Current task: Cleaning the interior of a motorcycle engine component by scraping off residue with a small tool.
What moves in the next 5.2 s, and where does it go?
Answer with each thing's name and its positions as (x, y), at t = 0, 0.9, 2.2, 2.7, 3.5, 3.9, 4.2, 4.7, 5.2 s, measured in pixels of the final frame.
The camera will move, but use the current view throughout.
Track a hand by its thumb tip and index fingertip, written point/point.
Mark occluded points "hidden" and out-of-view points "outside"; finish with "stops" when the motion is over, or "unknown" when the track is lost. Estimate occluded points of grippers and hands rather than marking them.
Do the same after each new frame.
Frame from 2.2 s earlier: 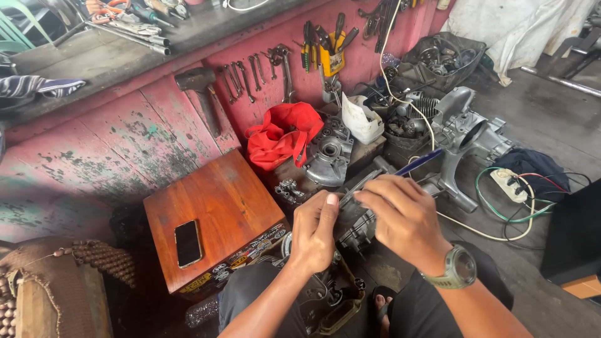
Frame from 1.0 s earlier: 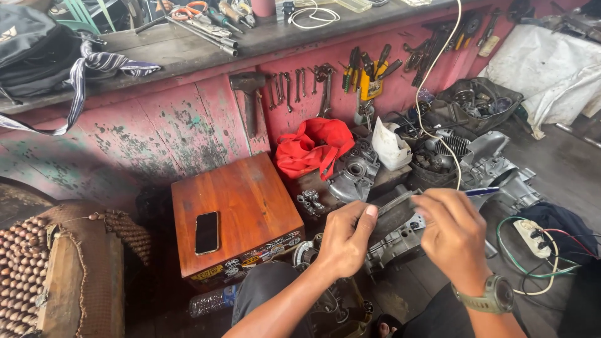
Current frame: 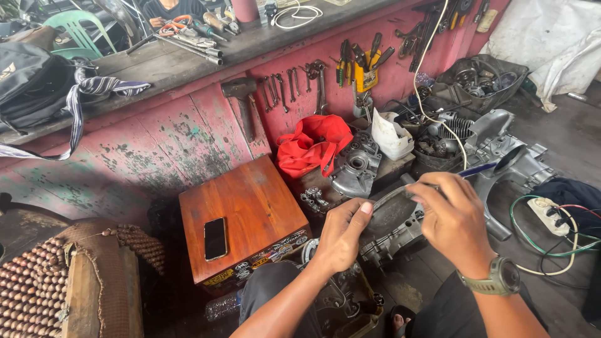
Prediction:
gray metal engine cover: (390, 208) (402, 225) (424, 235) (422, 232) (408, 226) (401, 218) (401, 218) (394, 216) (389, 214)
small blue-handled scraping tool: (467, 173) hidden hidden hidden (463, 174) (464, 174) (468, 176) (462, 179) (462, 191)
left hand: (363, 203)/(374, 220) (383, 221)/(385, 237) (401, 291)/(416, 230) (410, 292)/(422, 224) (406, 270)/(413, 213) (401, 265)/(409, 210) (403, 266)/(409, 209) (396, 256)/(400, 204) (396, 252)/(396, 195)
right hand: (421, 193)/(410, 193) (426, 196)/(420, 183) (438, 188)/(429, 182) (447, 183)/(441, 173) (419, 199)/(410, 202) (424, 195)/(410, 200) (424, 193)/(412, 200) (407, 205)/(401, 210) (399, 211)/(395, 216)

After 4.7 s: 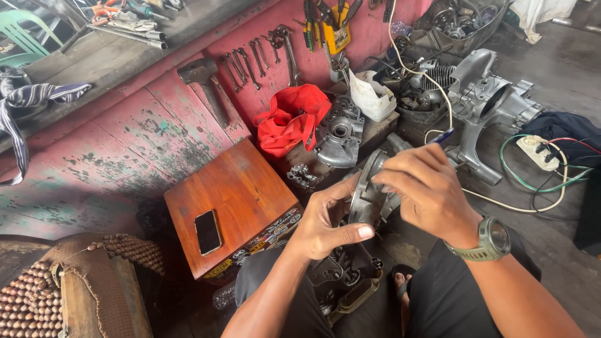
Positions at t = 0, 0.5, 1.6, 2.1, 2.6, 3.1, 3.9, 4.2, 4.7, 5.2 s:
gray metal engine cover: (369, 192) (364, 189) (362, 192) (362, 193) (372, 179) (366, 155) (356, 138) (356, 137) (351, 126) (352, 126)
small blue-handled scraping tool: (438, 140) (438, 152) (436, 144) (437, 136) (474, 127) (466, 124) (455, 120) (434, 113) (398, 138) (398, 153)
left hand: (374, 234)/(375, 176) (374, 229)/(370, 168) (379, 231)/(378, 173) (368, 229)/(374, 180) (351, 222)/(371, 164) (366, 207)/(361, 151) (372, 191)/(349, 135) (372, 192)/(346, 137) (368, 198)/(340, 136) (371, 200)/(347, 141)
right hand: (383, 176)/(378, 182) (375, 184)/(372, 190) (378, 181)/(380, 186) (380, 178)/(381, 183) (409, 147)/(403, 157) (402, 159)/(400, 152) (402, 141)/(395, 148) (386, 140)/(393, 152) (388, 147)/(400, 153) (395, 159)/(400, 164)

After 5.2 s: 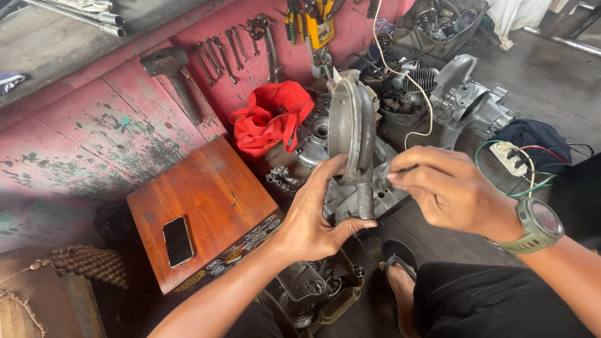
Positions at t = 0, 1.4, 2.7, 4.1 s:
left hand: (372, 225)/(345, 157) (366, 223)/(345, 166) (359, 223)/(340, 168) (360, 229)/(337, 160)
right hand: (399, 180)/(404, 186) (381, 203)/(388, 204) (380, 203)/(387, 202) (380, 198)/(386, 197)

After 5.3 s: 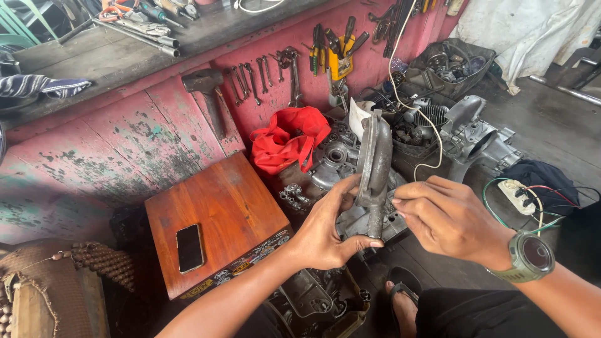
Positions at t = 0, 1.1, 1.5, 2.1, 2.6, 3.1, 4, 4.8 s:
gray metal engine cover: (375, 169) (375, 171) (375, 174) (379, 176) (375, 175) (375, 176) (368, 190) (364, 199)
small blue-handled scraping tool: (394, 197) hidden hidden hidden (411, 209) (405, 216) (383, 206) (393, 208)
left hand: (381, 246)/(364, 174) (377, 252)/(363, 173) (376, 252)/(363, 174) (376, 252)/(363, 176) (368, 252)/(353, 176) (367, 249)/(354, 172) (373, 249)/(361, 175) (381, 242)/(369, 176)
right hand: (402, 211)/(405, 210) (398, 213)/(404, 217) (392, 218)/(399, 220) (399, 210)/(394, 206) (386, 217)/(390, 215) (393, 230)/(388, 221) (391, 215)/(396, 214) (395, 220)/(378, 211)

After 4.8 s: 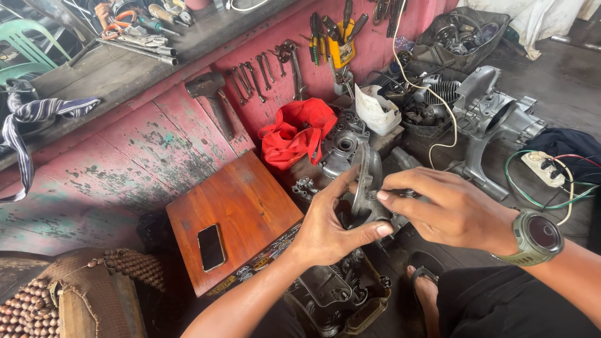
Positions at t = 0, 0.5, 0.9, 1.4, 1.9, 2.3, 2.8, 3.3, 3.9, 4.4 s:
gray metal engine cover: (368, 186) (368, 189) (367, 187) (364, 184) (363, 184) (362, 183) (361, 184) (366, 176) (369, 172) (372, 169)
small blue-handled scraping tool: (399, 192) (410, 175) (382, 195) (405, 180) (404, 179) (419, 179) (418, 178) (412, 181) (418, 172) (454, 156)
left hand: (388, 228)/(372, 163) (389, 225)/(375, 172) (388, 226)/(375, 174) (386, 228)/(360, 162) stops
right hand: (403, 205)/(384, 197) (401, 183)/(404, 182) (390, 200)/(393, 199) (398, 191)/(411, 191) (392, 190)/(406, 194) (394, 193)/(402, 197) (403, 190)/(382, 194) (400, 194)/(395, 200) (398, 181)/(413, 192) (399, 181)/(409, 189)

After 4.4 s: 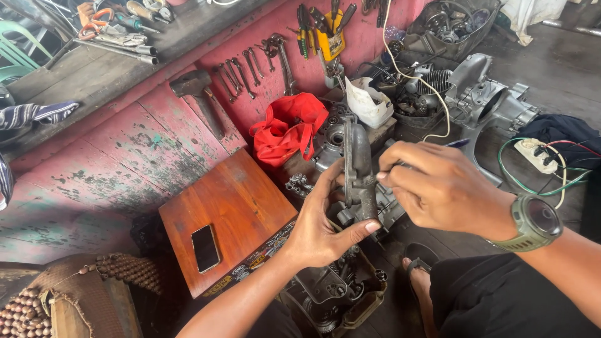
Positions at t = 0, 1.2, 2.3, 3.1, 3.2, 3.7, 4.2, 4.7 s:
gray metal engine cover: (359, 167) (361, 164) (358, 177) stops
small blue-handled scraping tool: (441, 150) (428, 147) (397, 169) (396, 158) (400, 167) (401, 163) (402, 161) (399, 169)
left hand: (375, 225)/(348, 159) (371, 224)/(351, 154) (365, 230)/(356, 163) (368, 241)/(357, 166) stops
right hand: (387, 178)/(398, 186) (388, 183)/(393, 188) (384, 179)/(392, 186) (395, 163)/(406, 174) (385, 176)/(400, 186) (386, 171)/(408, 185) (389, 168)/(410, 182) (387, 175)/(401, 185)

